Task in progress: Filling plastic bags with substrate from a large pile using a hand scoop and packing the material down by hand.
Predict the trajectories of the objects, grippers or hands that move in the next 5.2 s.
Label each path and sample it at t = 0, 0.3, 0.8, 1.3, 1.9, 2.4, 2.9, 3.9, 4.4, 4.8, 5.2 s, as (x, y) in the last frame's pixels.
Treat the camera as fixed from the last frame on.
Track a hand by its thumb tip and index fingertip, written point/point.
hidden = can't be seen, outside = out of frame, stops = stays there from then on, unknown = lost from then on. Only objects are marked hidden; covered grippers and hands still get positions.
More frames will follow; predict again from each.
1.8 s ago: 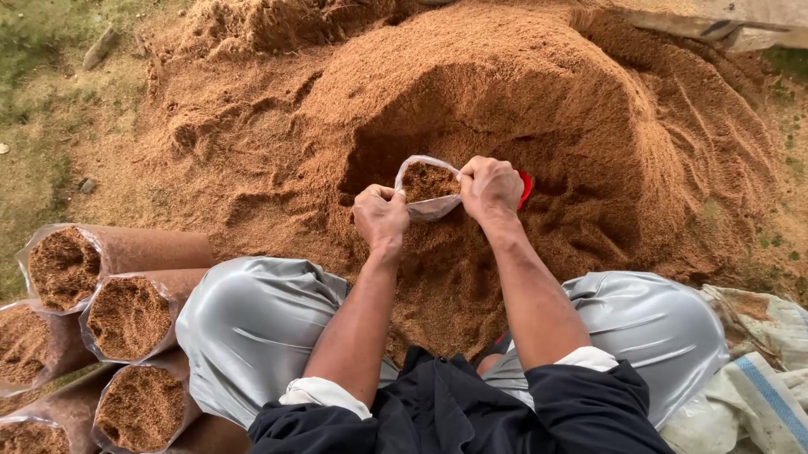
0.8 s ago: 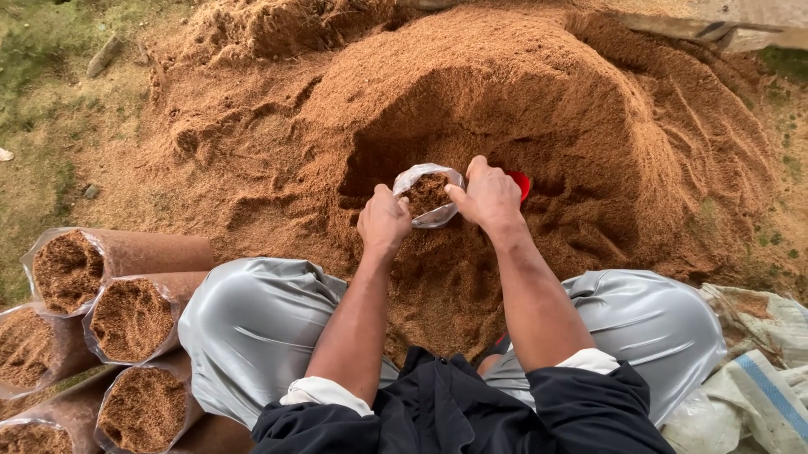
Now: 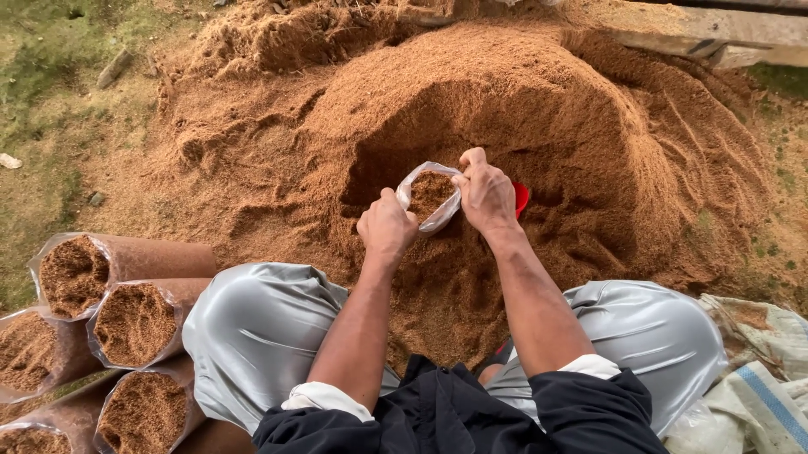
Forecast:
clear plastic bag of substrate: (431, 197) (429, 196) (431, 196) (426, 204) (424, 199) (426, 194) (428, 188) (430, 186) (432, 182) stops
red plastic scoop: (519, 198) (519, 198) (519, 198) (519, 198) (519, 198) (521, 188) (625, 273) (591, 235) (520, 195) (522, 164) (493, 140)
left hand: (406, 213)/(396, 206) (399, 208)/(392, 199) (401, 205)/(393, 198) (395, 201)/(389, 209) (390, 193)/(400, 204) (391, 189)/(397, 199) (391, 183)/(399, 190) (408, 182)/(401, 188) (412, 189)/(394, 185) (413, 183)/(406, 183) (414, 176)/(419, 178)
right hand: (456, 175)/(465, 163) (449, 199)/(463, 176) (466, 178)/(469, 162) (458, 184)/(463, 168) (514, 184)/(537, 179) (504, 207)/(525, 199) (605, 282)/(643, 298) (573, 245)/(605, 248) (513, 210)/(532, 206) (520, 182)/(526, 176) (486, 163)/(504, 149)

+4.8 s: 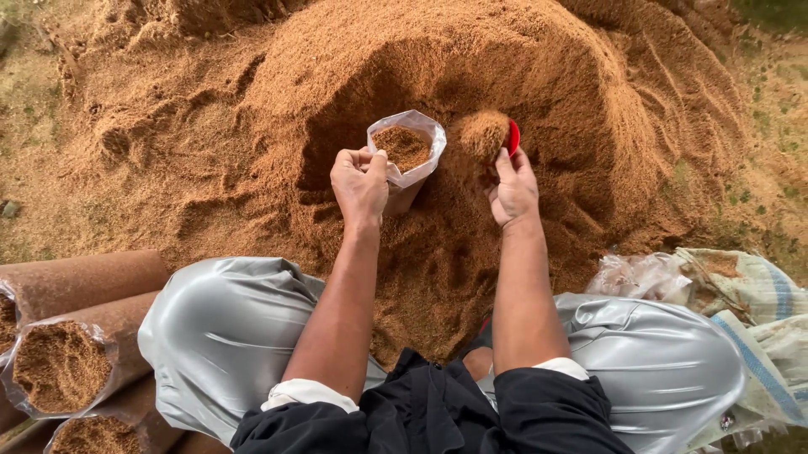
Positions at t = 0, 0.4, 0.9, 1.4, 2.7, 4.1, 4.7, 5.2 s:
clear plastic bag of substrate: (405, 151) (405, 153) (398, 155) (395, 152) (397, 155) (385, 158) (380, 153) (369, 164)
red plastic scoop: (504, 137) (472, 122) (414, 127) (516, 176) (414, 135) (488, 181) (468, 200) (468, 200)
left hand: (381, 156)/(373, 157) (381, 149)/(387, 151) (376, 145)/(381, 147) (364, 153)/(370, 154) (371, 149)/(373, 154) (354, 146)/(356, 151) (348, 149)/(349, 153) (334, 154)/(340, 158)
right hand: (500, 145)/(505, 137) (461, 130)/(480, 111) (418, 148)/(433, 109) (506, 180)/(534, 175) (421, 145)/(441, 111) (480, 175)/(518, 177) (383, 195)/(372, 161) (388, 198)/(371, 148)

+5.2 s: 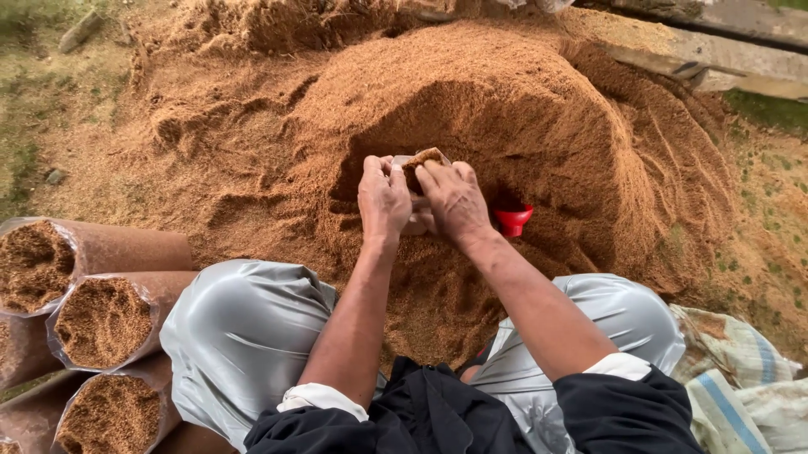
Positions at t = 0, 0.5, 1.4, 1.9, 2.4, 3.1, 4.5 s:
clear plastic bag of substrate: (417, 180) (419, 186) (415, 187) (417, 189) (417, 185) (419, 183) (426, 197)
left hand: (391, 166)/(396, 169) (396, 165)/(399, 172) (370, 189)/(383, 188) (373, 193)/(385, 191) (380, 186)/(386, 190) (385, 190)/(387, 190) (420, 167)/(424, 170)
right hand: (423, 216)/(419, 167) (417, 209)/(411, 183) (407, 220)/(410, 198) (413, 223)/(412, 219) (413, 210)/(421, 213) (431, 201)/(435, 202) (437, 249)/(427, 194)

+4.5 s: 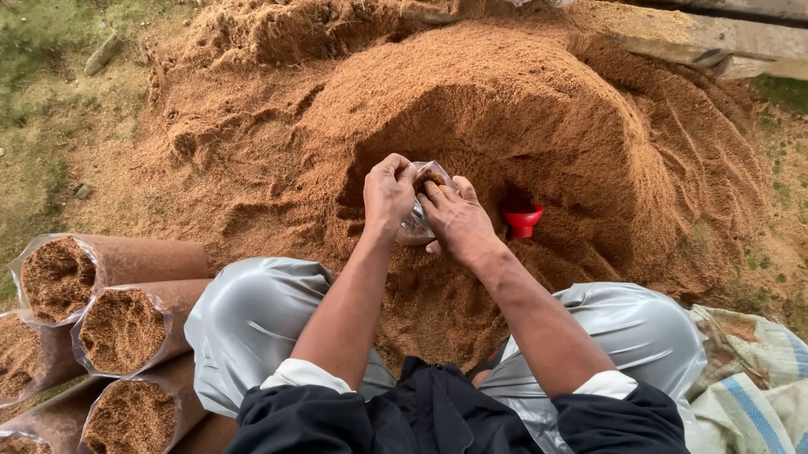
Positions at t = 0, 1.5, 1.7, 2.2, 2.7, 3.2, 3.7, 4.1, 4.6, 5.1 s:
red plastic scoop: (521, 219) (521, 219) (521, 219) (521, 219) (520, 218) (519, 218) (518, 217) (521, 212) (519, 257) (480, 227)
left hand: (413, 170)/(418, 173) (406, 160)/(413, 161) (400, 161)/(406, 160) (410, 171)/(411, 165) (407, 149)/(409, 156) (378, 173)/(390, 185) (369, 189)/(379, 197) (370, 188)/(379, 196) (372, 188)/(381, 196) (377, 185)/(383, 190)
right hand: (435, 250)/(423, 196) (437, 231)/(437, 211) (445, 189)/(451, 204) (459, 185)/(459, 195) (471, 201)/(468, 189) (464, 194)/(471, 197) (527, 203)/(549, 214) (526, 207)/(538, 216) (523, 252)/(530, 256) (485, 208)/(495, 219)

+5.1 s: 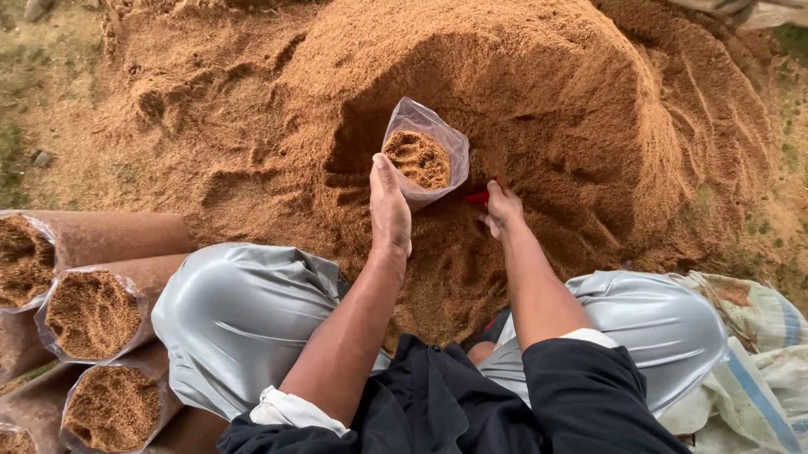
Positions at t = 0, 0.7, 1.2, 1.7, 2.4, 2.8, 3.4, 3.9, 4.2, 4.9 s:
clear plastic bag of substrate: (424, 155) (432, 142) (438, 137) (428, 142) (432, 130) (434, 128) (441, 127) (431, 134) (432, 137) (420, 152)
red plastic scoop: (481, 197) (525, 125) (509, 99) (446, 114) (516, 168) (489, 158) (530, 93) (443, 115) (519, 105) hidden
left hand: (372, 156)/(378, 159) (424, 145)/(395, 155) (421, 142)/(409, 158) (414, 145)/(421, 163) (411, 144)/(414, 164) (414, 141)/(419, 160) (423, 133)/(431, 153) (420, 133)/(427, 154) (411, 145)/(418, 166) (392, 165)/(398, 177)
right hand: (487, 178)/(497, 188) (547, 121)/(530, 120) (525, 93)/(519, 77) (450, 142)/(462, 93) (512, 171)/(530, 167) (490, 160)/(503, 158) (544, 105)/(538, 90) (453, 148)/(461, 99) (519, 121)/(548, 84) (449, 194)/(422, 148)

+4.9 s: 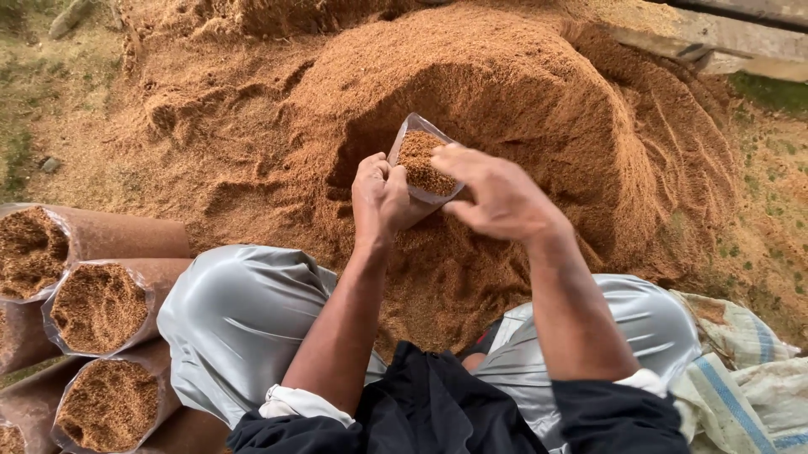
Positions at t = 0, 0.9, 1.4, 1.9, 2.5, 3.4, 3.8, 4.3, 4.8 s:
clear plastic bag of substrate: (425, 163) (424, 166) (428, 171) (427, 170) (423, 172) (420, 181) (428, 180) (430, 175) (421, 180)
left hand: (399, 174)/(404, 185) (392, 155)/(399, 162) (395, 155)/(404, 169) (393, 155)/(402, 166) (398, 191)/(380, 157) (396, 202)/(379, 165) (404, 171)/(399, 159) (455, 186)/(454, 190) (449, 182)/(453, 185)
right hand: (451, 202)/(428, 158) (432, 231)/(406, 160) (430, 234)/(411, 179) (421, 220)/(404, 169) (421, 202)/(415, 203) (403, 193)/(396, 202) (449, 160)/(463, 149) (474, 169)/(472, 175) (477, 170)/(468, 177)

